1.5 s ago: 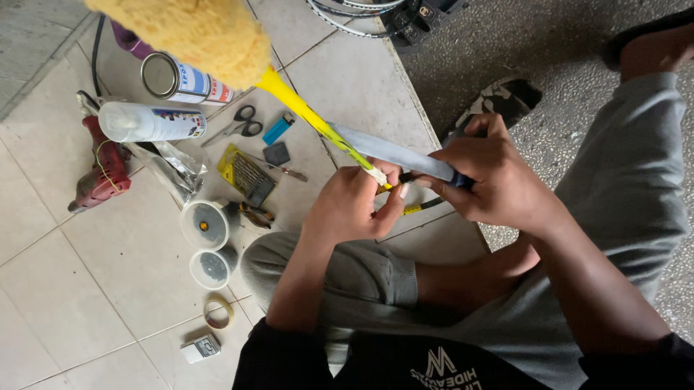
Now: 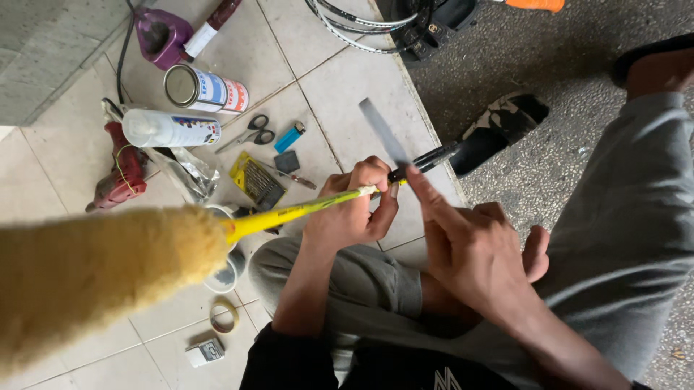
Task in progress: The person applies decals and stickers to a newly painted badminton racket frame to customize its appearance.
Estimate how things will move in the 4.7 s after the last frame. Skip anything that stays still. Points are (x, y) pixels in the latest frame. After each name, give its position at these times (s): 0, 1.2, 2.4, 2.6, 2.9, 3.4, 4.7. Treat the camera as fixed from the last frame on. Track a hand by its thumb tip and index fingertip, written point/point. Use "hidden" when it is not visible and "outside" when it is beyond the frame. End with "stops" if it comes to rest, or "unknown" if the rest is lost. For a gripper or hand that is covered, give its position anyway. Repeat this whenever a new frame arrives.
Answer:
badminton racket with yellow shaft: (352, 194) (330, 191) (331, 209) (330, 197) (337, 196) (339, 196) (330, 194)
flat metal file with black handle: (393, 146) (401, 198) (421, 155) (425, 204) (392, 187) (412, 193) (414, 151)
left hand: (385, 192)/(379, 184) (366, 186)/(348, 186) (366, 194)/(349, 198) (360, 191)/(348, 185) (368, 185)/(355, 184) stops
right hand: (430, 215)/(412, 170) (440, 256)/(418, 220) (468, 251)/(444, 194) (459, 268)/(446, 233) (438, 259)/(410, 216) (446, 259)/(430, 222) (451, 232)/(438, 186)

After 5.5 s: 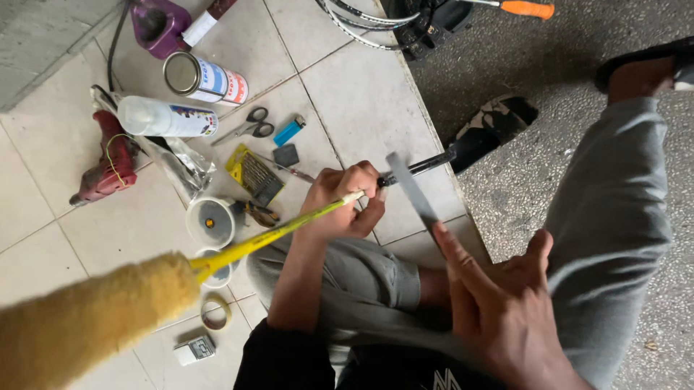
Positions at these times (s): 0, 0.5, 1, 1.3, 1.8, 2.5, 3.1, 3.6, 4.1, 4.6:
badminton racket with yellow shaft: (347, 199) (350, 217) (389, 227) (396, 216) (404, 228) (404, 230) (395, 231) (402, 241) stops
flat metal file with black handle: (418, 198) (401, 135) (459, 190) (469, 216) (433, 211) (412, 179) (437, 215) (487, 213) (409, 174) (412, 188)
left hand: (377, 194)/(368, 189) (380, 191)/(364, 204) (397, 214)/(398, 221) (415, 209)/(407, 195) (412, 212)/(399, 210) (414, 214)/(401, 214) (402, 209)/(398, 221) (410, 220)/(398, 226) (413, 221)/(399, 222) (416, 216)/(401, 215)
right hand: (455, 268)/(436, 226) (446, 224)/(429, 171) (483, 255)/(479, 221) (491, 270)/(486, 242) (472, 269)/(448, 230) (450, 234)/(430, 200) (465, 259)/(452, 234) (513, 275)/(505, 242) (446, 230)/(422, 192) (452, 258)/(427, 213)

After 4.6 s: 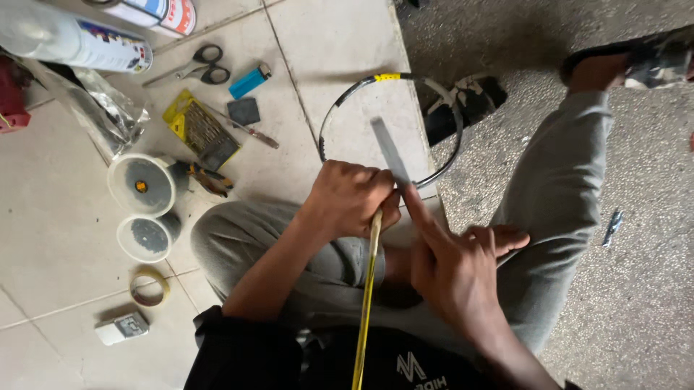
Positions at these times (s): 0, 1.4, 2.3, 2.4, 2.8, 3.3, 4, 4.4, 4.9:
badminton racket with yellow shaft: (377, 219) (406, 158) (401, 142) (400, 142) (401, 143) (393, 130) (388, 126) (389, 127) (387, 121)
flat metal file with black handle: (395, 163) (586, 58) (549, 52) (547, 52) (547, 53) (512, 54) (414, 147) (410, 122) (465, 144)
left hand: (395, 193)/(378, 191) (435, 195)/(440, 151) (429, 132)/(433, 135) (429, 131)/(431, 135) (416, 117)/(428, 109) (396, 102)/(390, 111) (390, 106)/(382, 111) (390, 109)/(382, 113) (380, 96)/(374, 101)
right hand: (428, 240)/(409, 191) (488, 102)/(519, 111) (476, 90)/(497, 94) (475, 92)/(496, 93) (477, 89)/(500, 91) (469, 90)/(480, 101) (436, 195)/(429, 162) (434, 173)/(426, 133) (473, 213)/(481, 168)

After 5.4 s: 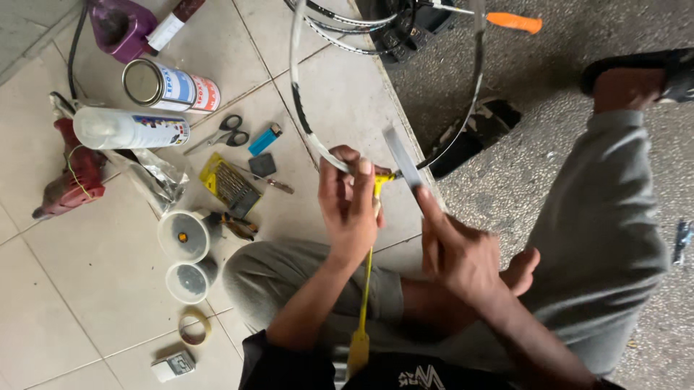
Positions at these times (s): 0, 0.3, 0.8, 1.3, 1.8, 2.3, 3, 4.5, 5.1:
badminton racket with yellow shaft: (377, 186) (393, 207) (517, 274) (606, 301) (588, 257) (646, 241) (655, 223) (660, 226) (678, 235)
flat metal file with black handle: (406, 165) (484, 156) outside outside (666, 315) (658, 306) (651, 199) (616, 276) (674, 194)
left hand: (365, 162)/(361, 166) (378, 185)/(366, 167) (503, 259)/(480, 217) (622, 287)/(585, 224) (601, 241)/(572, 227) (668, 225)/(638, 211) (670, 209)/(638, 200) (665, 218)/(637, 210) (683, 235)/(647, 221)
right hand: (432, 222)/(425, 189) (481, 238)/(493, 196) outside outside (667, 389)/(683, 344) (640, 384)/(665, 338) (629, 287)/(649, 233) (612, 366)/(633, 318) (673, 286)/(671, 227)

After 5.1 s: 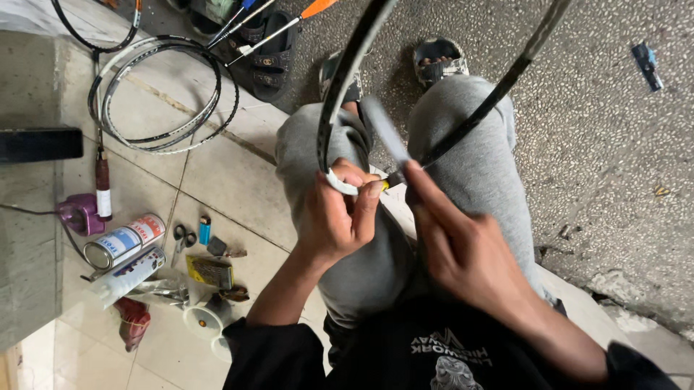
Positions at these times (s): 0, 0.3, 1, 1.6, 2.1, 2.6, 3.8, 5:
flat metal file with black handle: (390, 139) (412, 212) (419, 212) (366, 138) (457, 198) (404, 173) (415, 153) (379, 156)
left hand: (374, 188)/(356, 186) (369, 185)/(354, 183) (369, 183)/(352, 181) (375, 181)/(359, 175) (372, 177)/(358, 181) (372, 169)/(359, 173) (368, 190)/(352, 197) (375, 195)/(359, 207)
right hand: (423, 214)/(412, 161) (446, 282)/(436, 234) (449, 290)/(443, 238) (401, 216)/(388, 160) (473, 281)/(478, 230) (433, 248)/(425, 197) (444, 239)/(438, 186) (410, 215)/(392, 166)

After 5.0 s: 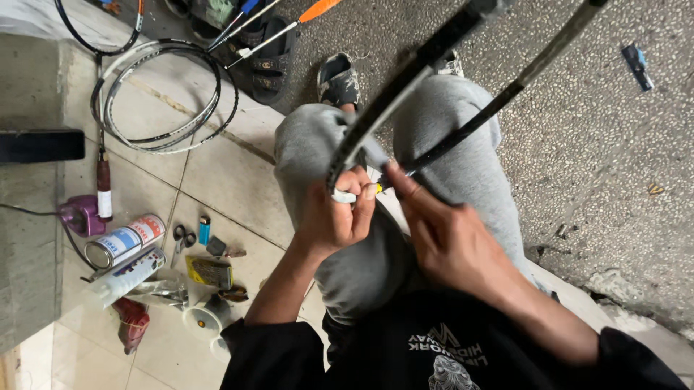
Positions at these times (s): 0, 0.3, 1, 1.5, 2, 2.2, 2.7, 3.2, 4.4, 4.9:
badminton racket with yellow shaft: (375, 188) (374, 187) (373, 190) (358, 195) (344, 197) (343, 195) (341, 188) (361, 189) stops
flat metal file with black handle: (374, 152) (410, 201) (401, 206) (415, 102) (407, 92) (406, 90) (410, 92) (418, 87) (427, 85) (425, 81)
left hand: (370, 188)/(355, 200) (366, 187)/(351, 198) (365, 189)/(350, 198) (349, 190)/(347, 199) (370, 190)/(377, 181) (373, 181)/(374, 170) (360, 168)/(368, 158) (360, 166)/(371, 164) (383, 194)/(387, 178) (377, 219)/(341, 164)
right hand: (405, 208)/(387, 161) (448, 273)/(432, 222) (440, 279)/(426, 229) (415, 169)/(440, 148) (416, 157)/(457, 157) (417, 155)/(453, 154) (420, 155)/(458, 157) (424, 155)/(466, 159) (431, 153)/(474, 162) (434, 153)/(473, 158)

